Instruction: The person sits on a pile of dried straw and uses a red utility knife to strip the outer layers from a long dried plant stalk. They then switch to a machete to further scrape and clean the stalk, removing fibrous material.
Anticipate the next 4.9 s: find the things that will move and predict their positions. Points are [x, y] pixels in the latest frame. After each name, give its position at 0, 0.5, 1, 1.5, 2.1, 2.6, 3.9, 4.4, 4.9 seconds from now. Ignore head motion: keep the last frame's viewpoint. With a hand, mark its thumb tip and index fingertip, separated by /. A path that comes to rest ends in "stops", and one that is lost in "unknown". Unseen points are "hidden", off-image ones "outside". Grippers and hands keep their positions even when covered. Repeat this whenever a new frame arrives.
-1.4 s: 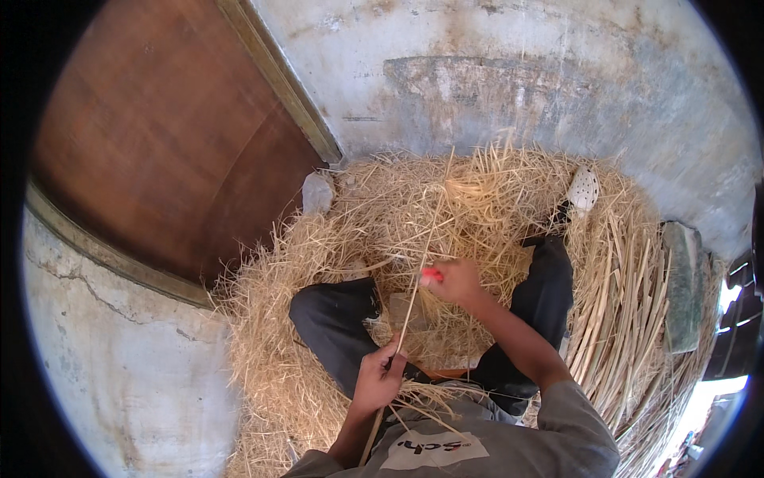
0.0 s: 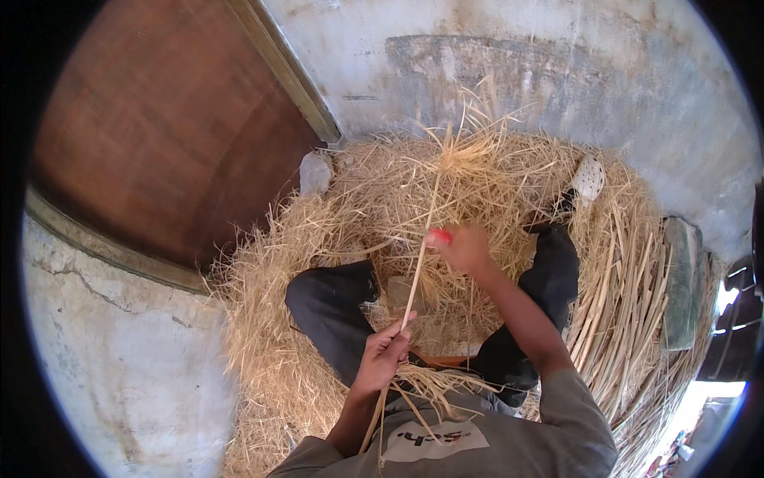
long dried plant stalk: [417, 275] [412, 276] [422, 280] [426, 293] [413, 275] [418, 277] [428, 294] [424, 289] [428, 299]
red utility knife: [442, 237] [424, 278] [444, 238] [473, 203] [425, 282] [443, 244] [471, 206] [447, 249] [453, 239]
left hand: [405, 333]/[410, 313] [402, 333]/[408, 314] [410, 342]/[416, 319] [411, 347]/[421, 331] [400, 323]/[414, 310] [409, 338]/[416, 316] [416, 356]/[423, 333] [413, 353]/[420, 328] [416, 365]/[422, 339]
right hand: [420, 254]/[443, 252] [412, 279]/[431, 267] [425, 252]/[448, 244] [460, 200]/[471, 215] [416, 278]/[437, 267] [424, 257]/[443, 252] [452, 209]/[464, 226] [436, 244]/[448, 247] [439, 237]/[451, 237]

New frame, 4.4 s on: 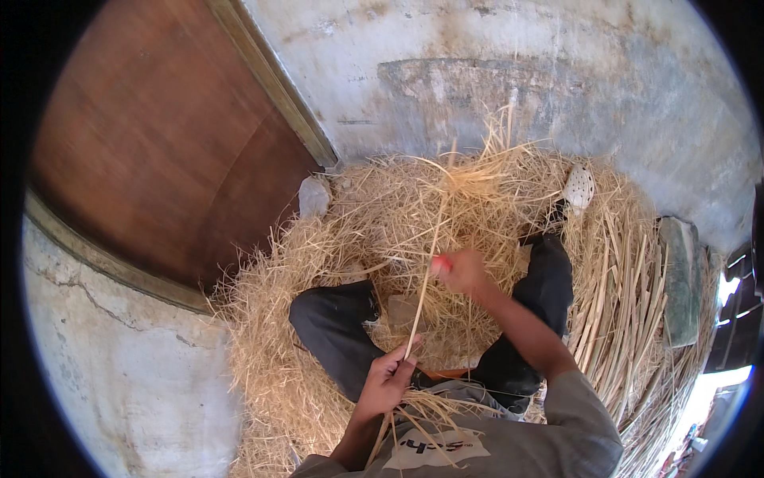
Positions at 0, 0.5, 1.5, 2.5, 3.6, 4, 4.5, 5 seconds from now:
long dried plant stalk: [421, 301] [426, 310] [316, 190] [294, 259] [411, 301] [384, 285] [446, 285] [468, 276]
red utility knife: [443, 263] [449, 253] hidden [438, 284] [570, 188] [576, 158] [583, 152] [549, 111]
left hand: [414, 362]/[419, 338] [417, 373]/[421, 349] [309, 214]/[327, 195] [325, 258]/[322, 252] [325, 378]/[311, 360] [276, 375]/[265, 353] [342, 383]/[328, 378] [401, 398]/[414, 366]
right hand: [433, 259]/[444, 261] [435, 252]/[447, 252] [481, 228]/[489, 246] [430, 259]/[419, 263] [565, 162]/[554, 179] [568, 130]/[558, 150] [573, 119]/[562, 137] [544, 84]/[530, 110]

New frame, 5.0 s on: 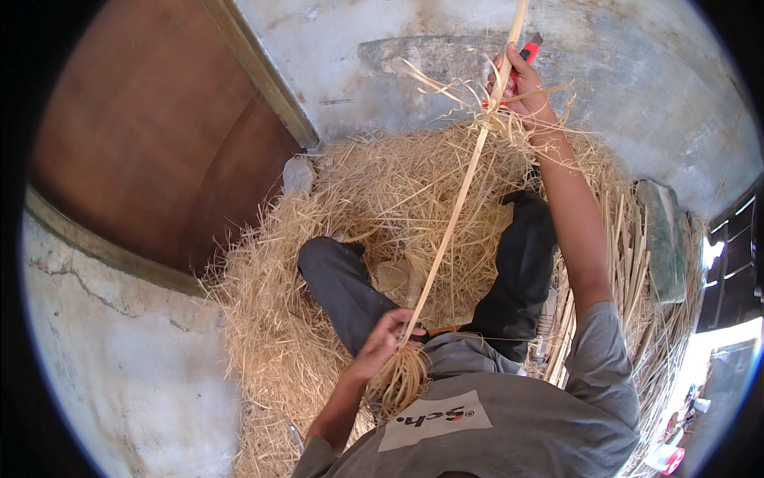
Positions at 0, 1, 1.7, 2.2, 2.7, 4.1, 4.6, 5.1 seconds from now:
long dried plant stalk: [458, 208] [443, 217] [437, 210] [458, 221] [434, 201] [430, 200] [439, 209] [425, 188]
red utility knife: [519, 68] [431, 265] [435, 255] [494, 176] [448, 240] [436, 232] [471, 168] [429, 276]
left hand: [404, 340]/[414, 311] [413, 312]/[404, 296] [407, 318]/[392, 300] [415, 335]/[411, 316] [401, 309]/[406, 297] [403, 324]/[387, 305] [405, 337]/[394, 318] [397, 308]/[409, 303]
right hand: [514, 46]/[503, 68] [418, 280]/[447, 269] [425, 258]/[455, 251] [482, 177]/[507, 183] [432, 248]/[465, 249] [426, 231]/[449, 227] [457, 166]/[479, 177] [419, 283]/[448, 268]

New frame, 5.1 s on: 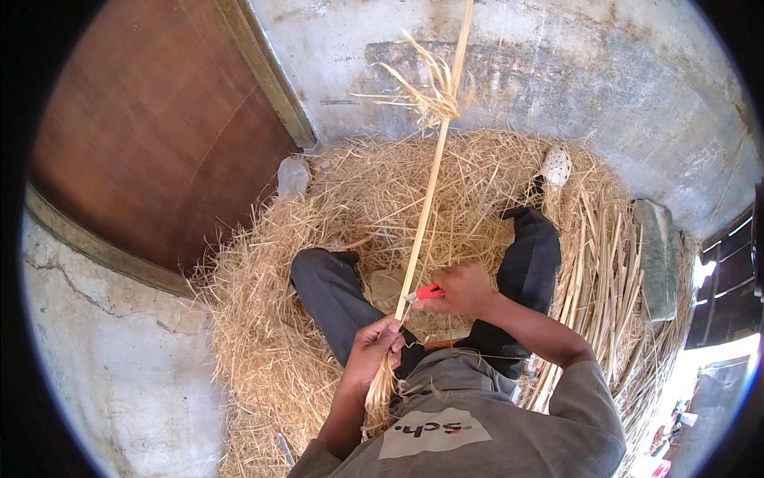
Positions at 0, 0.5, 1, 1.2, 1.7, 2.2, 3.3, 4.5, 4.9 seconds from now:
long dried plant stalk: [429, 201] [426, 202] [441, 216] [459, 223] [436, 209] [435, 210] [446, 214] [455, 230] [456, 230]
red utility knife: [429, 292] [431, 261] [464, 189] [490, 166] [447, 262] [439, 260] [462, 220] [476, 216] [481, 211]
left hand: [396, 325]/[408, 319] [398, 330]/[411, 322] [409, 350]/[422, 343] [415, 355]/[428, 346] [408, 335]/[419, 325] [405, 344]/[413, 331] [409, 344]/[415, 326] [401, 361]/[400, 342] [397, 368]/[396, 352]
right hand: [418, 300]/[447, 284] [418, 271]/[450, 257] [448, 201]/[477, 197] [478, 170]/[502, 170] [431, 277]/[463, 264] [425, 273]/[455, 257] [443, 229]/[475, 232] [461, 218]/[484, 222] [464, 216]/[487, 219]

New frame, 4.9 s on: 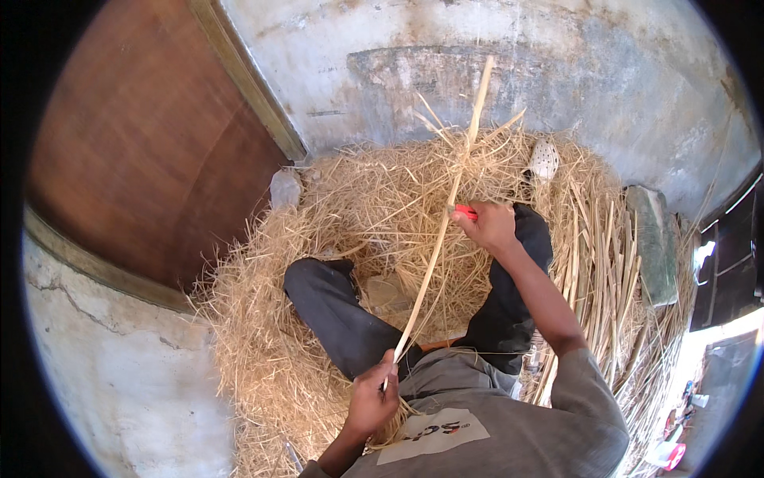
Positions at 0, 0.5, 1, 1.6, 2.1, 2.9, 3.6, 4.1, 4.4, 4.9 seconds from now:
long dried plant stalk: [442, 232] [445, 234] [442, 228] [432, 227] [418, 200] [418, 209] [414, 207] [428, 219] [425, 212] [416, 207]
red utility knife: [466, 212] [466, 220] [455, 232] [470, 194] [417, 281] [424, 246] [427, 223] [450, 199] [443, 205] [424, 228]
left hand: [393, 371]/[391, 356] [389, 375]/[389, 361] [386, 380]/[386, 358] [383, 365]/[381, 346] [397, 345]/[389, 319] [392, 349]/[382, 331] [383, 347]/[372, 327] [390, 359]/[382, 341] [377, 350]/[371, 328] [371, 345]/[367, 320]
right hand: [449, 218]/[473, 219] [451, 223]/[469, 225] [437, 246]/[468, 239] [447, 200]/[470, 205] [407, 296]/[440, 276] [414, 245]/[440, 236] [411, 237]/[444, 225] [436, 201]/[451, 207] [426, 212]/[455, 215] [409, 243]/[438, 227]

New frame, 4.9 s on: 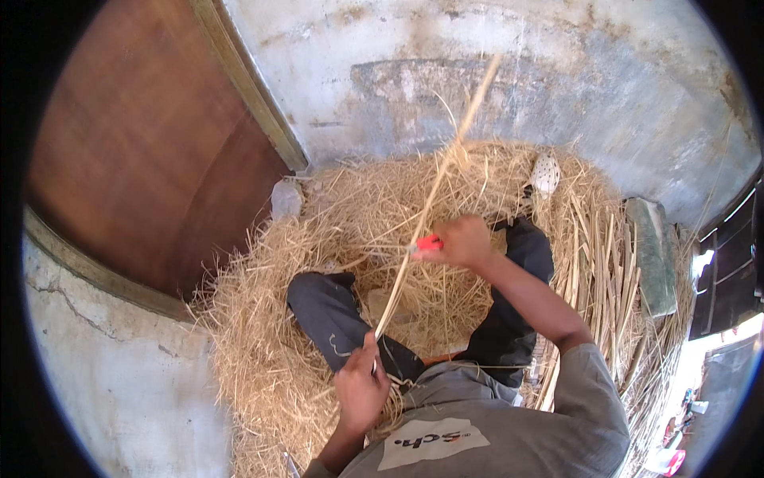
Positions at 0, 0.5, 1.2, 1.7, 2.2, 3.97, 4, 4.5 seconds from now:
long dried plant stalk: [421, 223] [433, 232] [421, 227] [419, 236] [431, 241] stops
red utility knife: [429, 244] [456, 209] [433, 268] [426, 282] [454, 216] [453, 198] [461, 196] [426, 297]
left hand: [375, 360]/[371, 335] [382, 373]/[379, 346] [396, 347]/[406, 336] [399, 356]/[405, 339] [402, 369]/[407, 348] [396, 380]/[394, 357] [398, 383]/[397, 361] [395, 373]/[392, 352]
right hand: [414, 259]/[442, 243] [441, 213]/[463, 216] [416, 281]/[448, 273] [417, 281]/[445, 269] [439, 225]/[464, 223] [433, 213]/[455, 211] [438, 205]/[458, 206] [417, 304]/[445, 288]

